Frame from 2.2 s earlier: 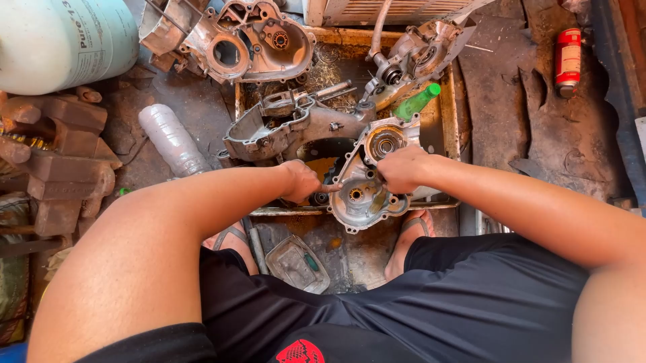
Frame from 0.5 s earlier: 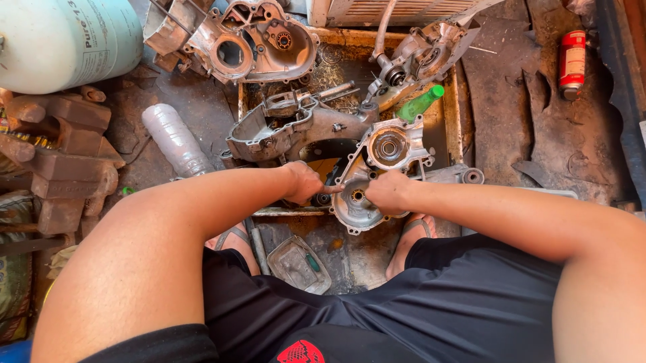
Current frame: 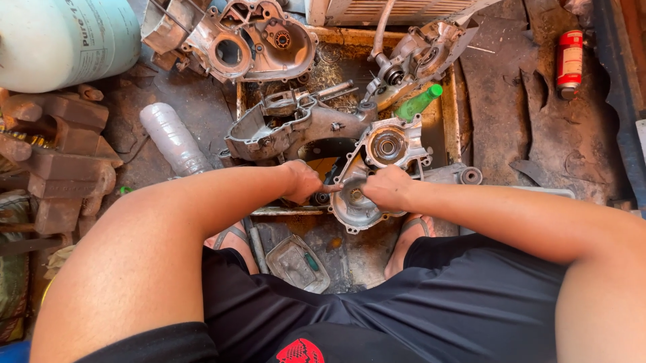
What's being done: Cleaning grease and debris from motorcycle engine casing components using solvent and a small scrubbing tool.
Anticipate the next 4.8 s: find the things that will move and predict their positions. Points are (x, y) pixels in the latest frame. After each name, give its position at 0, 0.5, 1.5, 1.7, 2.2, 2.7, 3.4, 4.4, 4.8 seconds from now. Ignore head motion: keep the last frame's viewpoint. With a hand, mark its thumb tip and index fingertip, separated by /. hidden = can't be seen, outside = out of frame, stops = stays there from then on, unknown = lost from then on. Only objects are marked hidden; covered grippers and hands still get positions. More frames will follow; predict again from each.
small dark scrubbing brush: (361, 191) (359, 189) (353, 185) (350, 184) (357, 186) stops
left hand: (309, 201)/(313, 194) (308, 200)/(314, 194) (309, 198)/(322, 194) (309, 200)/(312, 194) (308, 198)/(334, 191) (308, 196)/(335, 188) (310, 200)/(319, 193) (309, 198)/(334, 191) (309, 200)/(324, 192)
right hand: (377, 197)/(382, 198) (371, 186)/(374, 190) (372, 193)/(374, 196) (369, 191)/(368, 193) (375, 194)/(380, 196) (372, 192)/(376, 192) (374, 193)/(378, 196) (376, 189)/(378, 191) (376, 198)/(381, 201)

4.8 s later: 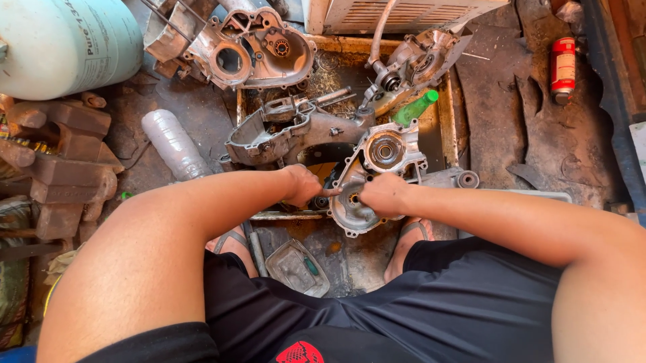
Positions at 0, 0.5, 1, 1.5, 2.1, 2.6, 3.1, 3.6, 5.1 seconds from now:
right hand: (375, 202)/(379, 204) (374, 200)/(376, 200) (371, 194)/(374, 199) (368, 190)/(369, 193) (378, 203)/(382, 204) (376, 202)/(380, 204) (373, 197)/(375, 198) (377, 197)/(379, 200) (373, 193)/(373, 190)

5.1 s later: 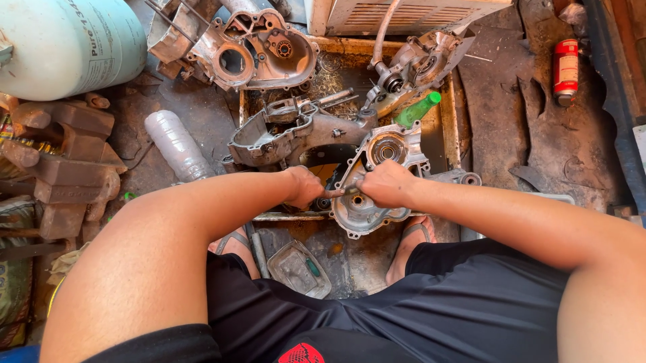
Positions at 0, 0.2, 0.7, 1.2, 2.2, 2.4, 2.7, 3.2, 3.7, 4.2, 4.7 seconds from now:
small dark scrubbing brush: (353, 188) (356, 181) (353, 189) (357, 186) (382, 177) (373, 184) (368, 183) (365, 185) (372, 185) (377, 185) (366, 190)
left hand: (311, 205)/(319, 199) (310, 203)/(324, 198) (309, 205)/(324, 199) (312, 202)/(332, 196) (331, 174)/(344, 166) (336, 178)/(343, 171) (341, 176)/(343, 171) (339, 180)/(344, 174) stops
right hand: (375, 194)/(374, 191) (374, 191)/(375, 188) (369, 192)/(371, 193) (368, 187)/(372, 184) (371, 179)/(372, 174) (368, 182)/(372, 182) (363, 182)/(366, 185) (361, 180)/(362, 182) (366, 178)/(365, 177) (370, 179)/(366, 179) (361, 187)/(362, 193)

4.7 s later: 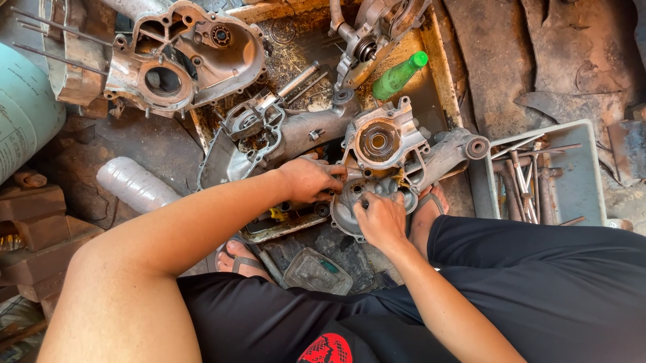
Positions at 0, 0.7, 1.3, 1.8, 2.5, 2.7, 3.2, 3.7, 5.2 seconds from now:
small dark scrubbing brush: (364, 203) (360, 206) (366, 201) (366, 202) (367, 203) (371, 203) (381, 201) (387, 194) (367, 208)
right hand: (359, 203)/(361, 205) (354, 209)/(356, 207) (363, 199)/(367, 198) (359, 200)/(365, 199) (353, 201)/(355, 199) (362, 198)/(355, 197) (372, 195)/(363, 197) (380, 183)/(377, 190) (358, 198)/(358, 198)

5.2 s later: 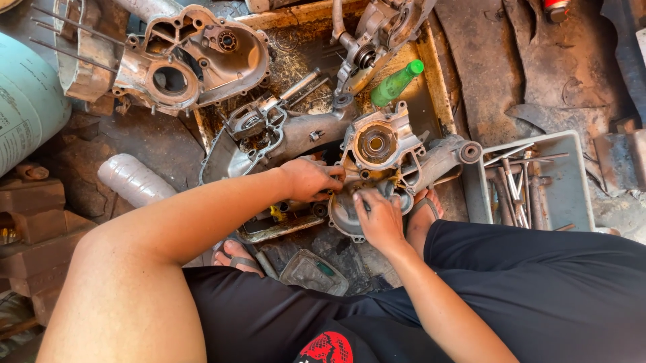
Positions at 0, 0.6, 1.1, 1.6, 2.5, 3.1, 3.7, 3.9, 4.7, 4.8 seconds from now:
small dark scrubbing brush: (365, 205) (365, 207) (367, 202) (366, 204) (365, 204) (365, 199) (385, 208) (380, 208) (362, 217) (357, 213)
left hand: (326, 198)/(335, 191) (325, 198)/(334, 191) (326, 197)/(335, 190) (326, 198)/(335, 192) (324, 198)/(335, 191) (314, 240)/(332, 236) (312, 269)/(332, 260) (319, 281)/(347, 262) (315, 243)/(339, 238) (311, 242)/(338, 239)
right hand: (357, 195)/(356, 196) (360, 204)/(365, 209) (360, 195)/(362, 196) (358, 199)/(362, 198) (356, 203)/(361, 207) (356, 202)/(359, 202) (387, 214)/(394, 207) (389, 216)/(386, 210) (365, 228)/(374, 220) (365, 216)/(363, 213)

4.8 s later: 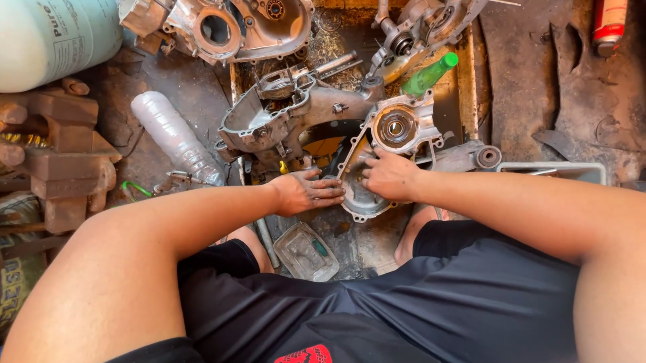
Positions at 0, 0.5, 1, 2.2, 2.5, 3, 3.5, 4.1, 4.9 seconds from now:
small dark scrubbing brush: (365, 182) (364, 177) (367, 193) (369, 162) (375, 153) (375, 144) (372, 149) (382, 165) hidden
left hand: (316, 198)/(343, 199) (311, 197)/(341, 199) (309, 195)/(342, 198) (307, 195)/(341, 198) (304, 194)/(342, 199) (302, 195)/(341, 199) (303, 196)/(342, 200) (308, 196)/(336, 196) (308, 194)/(334, 196)
right hand: (373, 186)/(371, 184) (358, 184)/(366, 182) (362, 185)/(369, 191) (371, 161)/(371, 159) (375, 159)/(376, 155) (370, 144)/(371, 143) (366, 151)/(367, 151) (383, 180)/(389, 178) (381, 184)/(386, 188)

